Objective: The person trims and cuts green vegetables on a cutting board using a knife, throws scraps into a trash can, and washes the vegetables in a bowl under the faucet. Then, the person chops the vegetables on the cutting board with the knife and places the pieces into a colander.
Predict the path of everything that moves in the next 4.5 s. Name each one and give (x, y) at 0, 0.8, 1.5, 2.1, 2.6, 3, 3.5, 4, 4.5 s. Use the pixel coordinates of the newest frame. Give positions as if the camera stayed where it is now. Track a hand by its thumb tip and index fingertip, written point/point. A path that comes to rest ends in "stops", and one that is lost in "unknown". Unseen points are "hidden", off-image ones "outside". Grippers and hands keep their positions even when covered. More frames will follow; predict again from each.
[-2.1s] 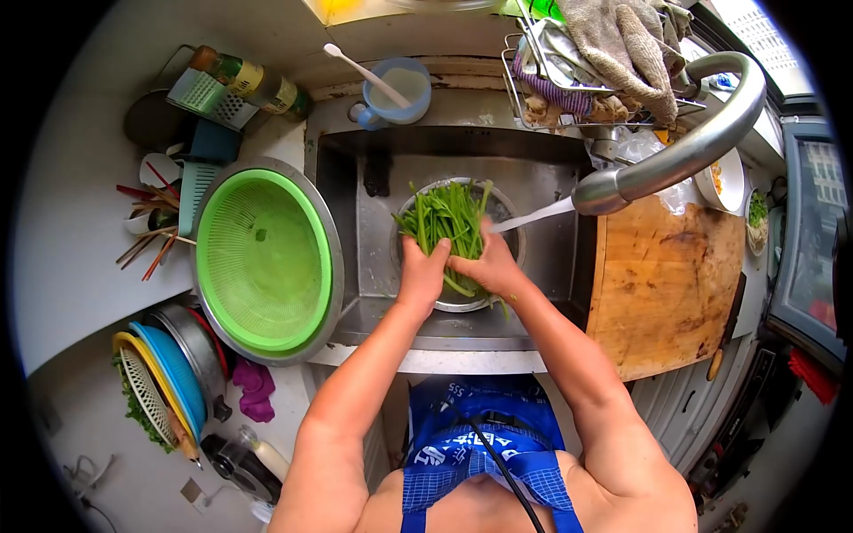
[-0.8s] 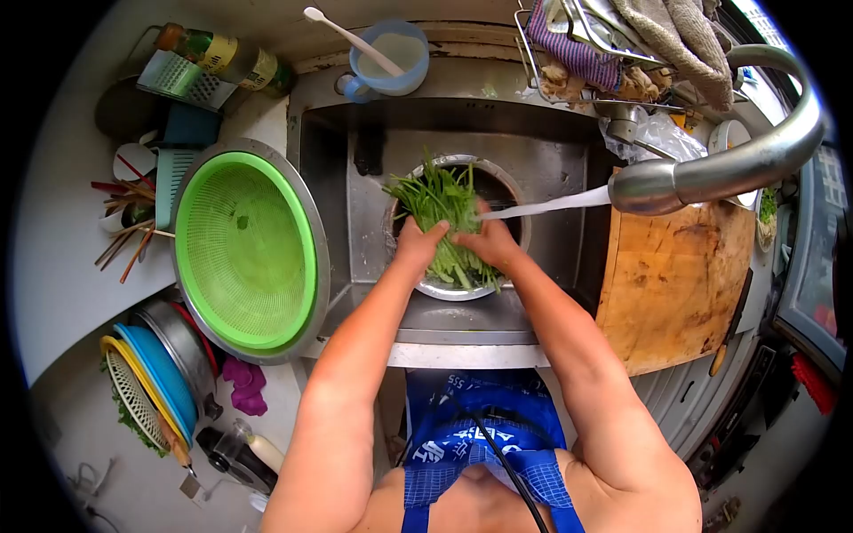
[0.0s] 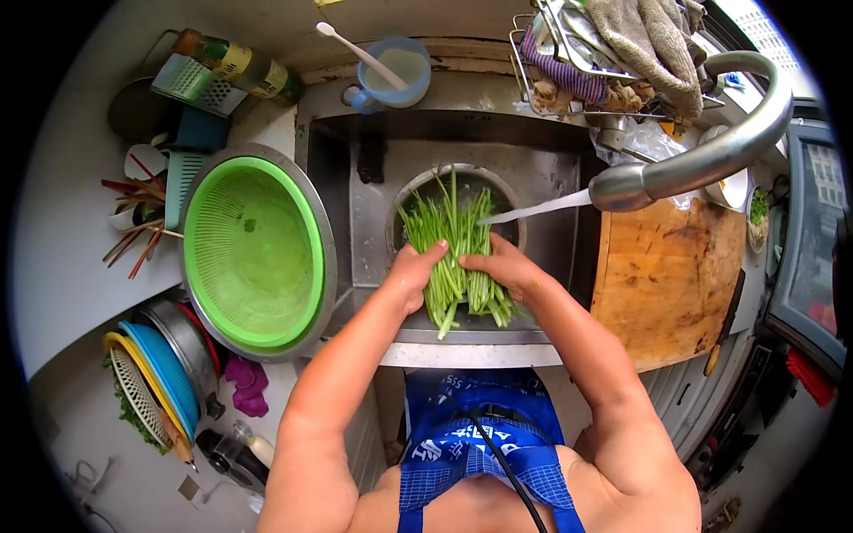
large bunch of celery stalks: (453, 249) (452, 238) (455, 233) (456, 228) (453, 234) (453, 234) (444, 231) stops
left hand: (442, 232)/(446, 228) (430, 228)/(420, 222) (441, 225)/(417, 220) (446, 216)/(428, 214) (436, 222)/(424, 212) (432, 220)/(433, 216) (447, 236)/(445, 229) (430, 245)/(434, 234) (444, 250)/(440, 237)
right hand: (459, 255)/(459, 236) (466, 234)/(474, 206) (446, 233)/(462, 197) (448, 234)/(462, 200) (458, 235)/(474, 192) (464, 229)/(472, 200) (454, 261)/(463, 224) (471, 253)/(474, 222) (472, 265)/(473, 244)

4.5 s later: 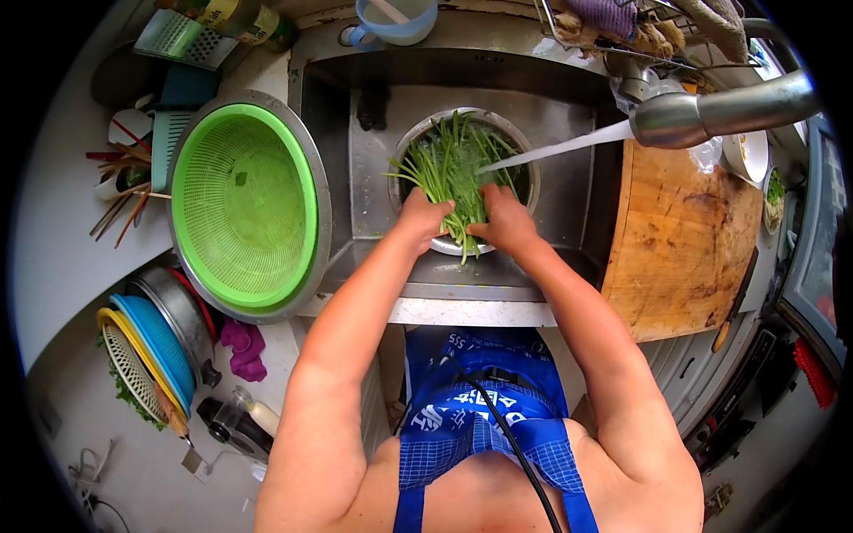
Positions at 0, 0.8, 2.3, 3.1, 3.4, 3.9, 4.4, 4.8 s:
large bunch of celery stalks: (450, 183) (455, 184) (448, 190) (400, 195) (380, 196) (346, 191) (278, 223) (279, 212)
few loose celery stalks: hidden hidden hidden hidden (505, 225) (505, 225) (505, 225) (490, 210)
left hand: (450, 199)/(446, 186) (453, 204)/(451, 188) (499, 238)/(473, 162) (452, 229)/(432, 171) (427, 225)/(404, 168) (412, 217)/(390, 160) (399, 240)/(368, 151) (389, 228)/(359, 145)
right hand: (481, 216)/(481, 194) (473, 205)/(482, 167) (490, 174)/(444, 144) (486, 191)/(476, 157) (568, 165)/(564, 166) (660, 90)/(647, 95) (506, 181)/(491, 153) (484, 205)/(478, 196)

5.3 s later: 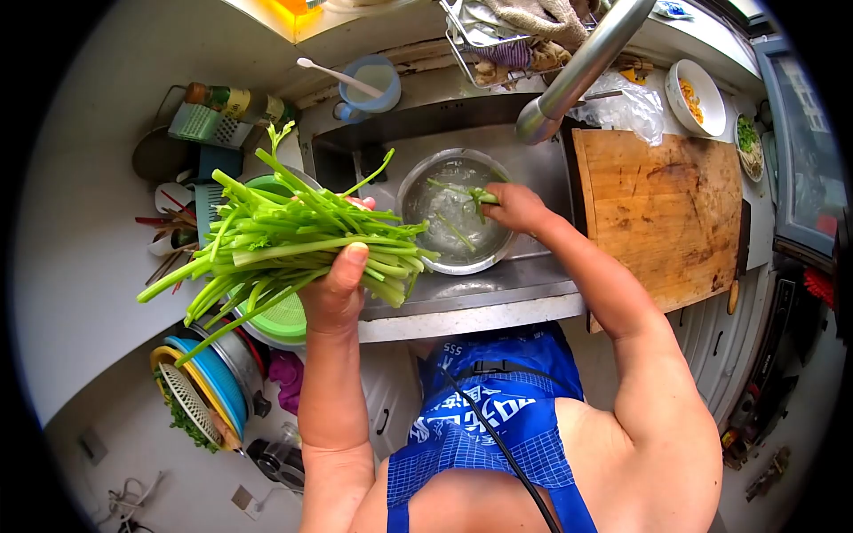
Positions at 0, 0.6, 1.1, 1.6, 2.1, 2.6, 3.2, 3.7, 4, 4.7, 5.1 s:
large bunch of celery stalks: (300, 240) (297, 245) (298, 250) (289, 255) (285, 254) (333, 244) (647, 211) (668, 219) (670, 220) (676, 241) (666, 219)
few loose celery stalks: (477, 199) (482, 194) (452, 219) (452, 206) (482, 191) (508, 211) (665, 226) (680, 250) (680, 250) hidden hidden
cleaver with wooden handle: (742, 243) (742, 243) (742, 243) (742, 243) (742, 243) (742, 243) (742, 243) (742, 243) (743, 251) (734, 268) (726, 259)
left hand: (358, 243)/(337, 195) (351, 251)/(331, 201) (349, 256)/(332, 208) (337, 260)/(322, 211) (335, 261)/(315, 209) (386, 260)/(358, 201) (655, 229)/(647, 191) (671, 239)/(657, 195) (669, 229)/(660, 170) (678, 276)/(698, 214) (664, 233)/(671, 172)
right hand: (483, 210)/(489, 204) (480, 203)/(483, 199) (445, 195)/(439, 199) (435, 188)/(439, 187) (477, 197)/(480, 197) (495, 224)/(500, 229) (655, 216)/(656, 210) (730, 275)/(746, 262) (730, 283)/(743, 260) (730, 325)/(742, 299) (730, 311)/(733, 291)

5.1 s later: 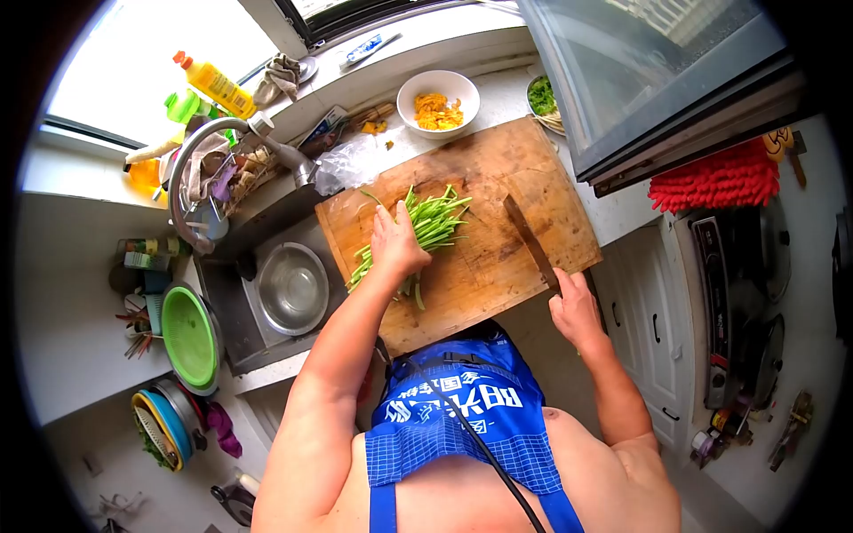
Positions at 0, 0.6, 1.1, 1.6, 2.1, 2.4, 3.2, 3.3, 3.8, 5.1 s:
cleaver with wooden handle: (530, 240) (520, 232) (449, 207) (463, 225) (442, 218) (437, 216) (451, 245) (447, 247) (431, 230) (430, 250)
left hand: (417, 251)/(396, 195) (418, 248)/(413, 210) (417, 247)/(414, 225) (418, 249)/(414, 226) (419, 246)/(415, 225) (418, 246)/(414, 225) (421, 267)/(391, 218) (418, 265)/(393, 223) (416, 264)/(400, 232) (408, 273)/(382, 230)
right hand: (556, 295)/(556, 271) (551, 270)/(551, 257) (496, 243)/(493, 235) (509, 263)/(511, 255) (487, 249)/(486, 241) (480, 256)/(475, 243) (489, 288)/(492, 275) (489, 285)/(489, 276) (464, 257)/(467, 245) (468, 284)/(470, 272)

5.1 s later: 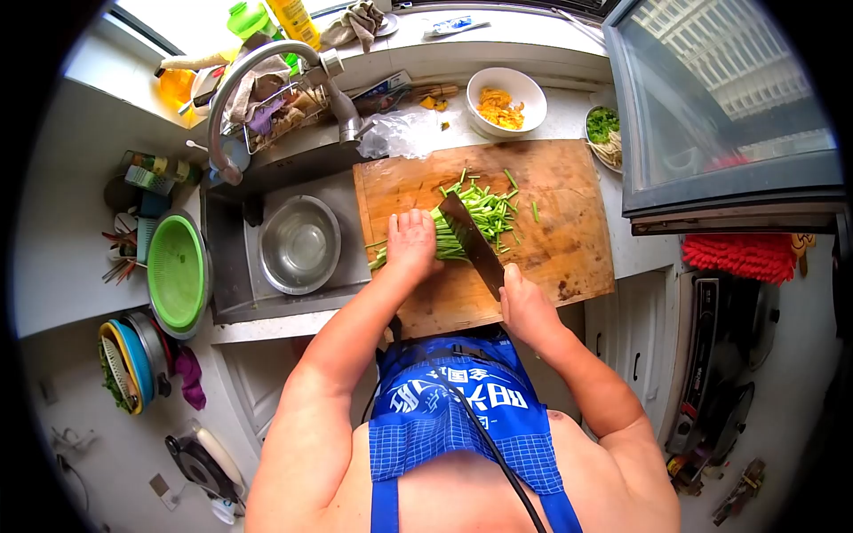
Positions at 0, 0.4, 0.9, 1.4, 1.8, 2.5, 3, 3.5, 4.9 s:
cleaver with wooden handle: (472, 243) (455, 223) (453, 212) (445, 211) (437, 208) (456, 232) (478, 235) (450, 253) (451, 241)
left hand: (436, 259)/(422, 209) (436, 258)/(425, 214) (434, 258)/(424, 215) (433, 258)/(424, 217) (433, 264)/(424, 226) (431, 253)/(411, 218) (436, 261)/(421, 201) (424, 260)/(411, 220) (422, 271)/(397, 208)
right hand: (504, 286)/(509, 275) (488, 263)/(490, 250) (488, 260)/(486, 244) (478, 267)/(477, 247) (471, 254)/(471, 241) (466, 278)/(478, 261) (494, 281)/(503, 263) (478, 301)/(481, 286) (478, 287)/(482, 266)

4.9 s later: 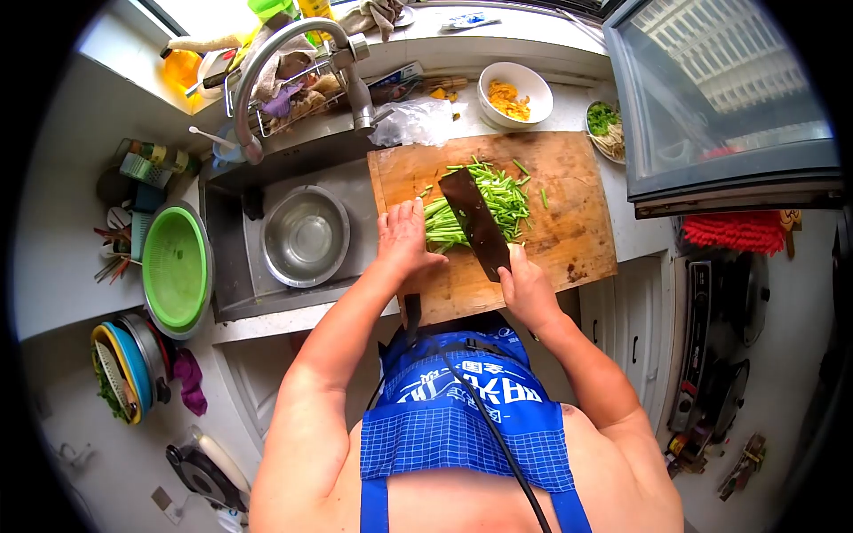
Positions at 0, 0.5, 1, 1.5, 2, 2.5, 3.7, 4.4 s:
cleaver with wooden handle: (475, 223) (448, 220) (443, 217) (456, 225) (420, 238) (437, 247) (556, 207) (563, 210)
left hand: (440, 256)/(416, 194) (441, 245)/(425, 215) (439, 243)/(427, 217) (414, 257)/(403, 224) (409, 251)/(409, 247) (404, 268)/(398, 256) (422, 263)/(419, 255) (288, 292)/(284, 291)
right hand: (502, 267)/(505, 246) (481, 262)/(482, 244) (473, 256)/(475, 240) (484, 267)/(485, 244) (463, 278)/(459, 263) (479, 282)/(473, 265) (590, 251)/(580, 230) (575, 255)/(578, 225)

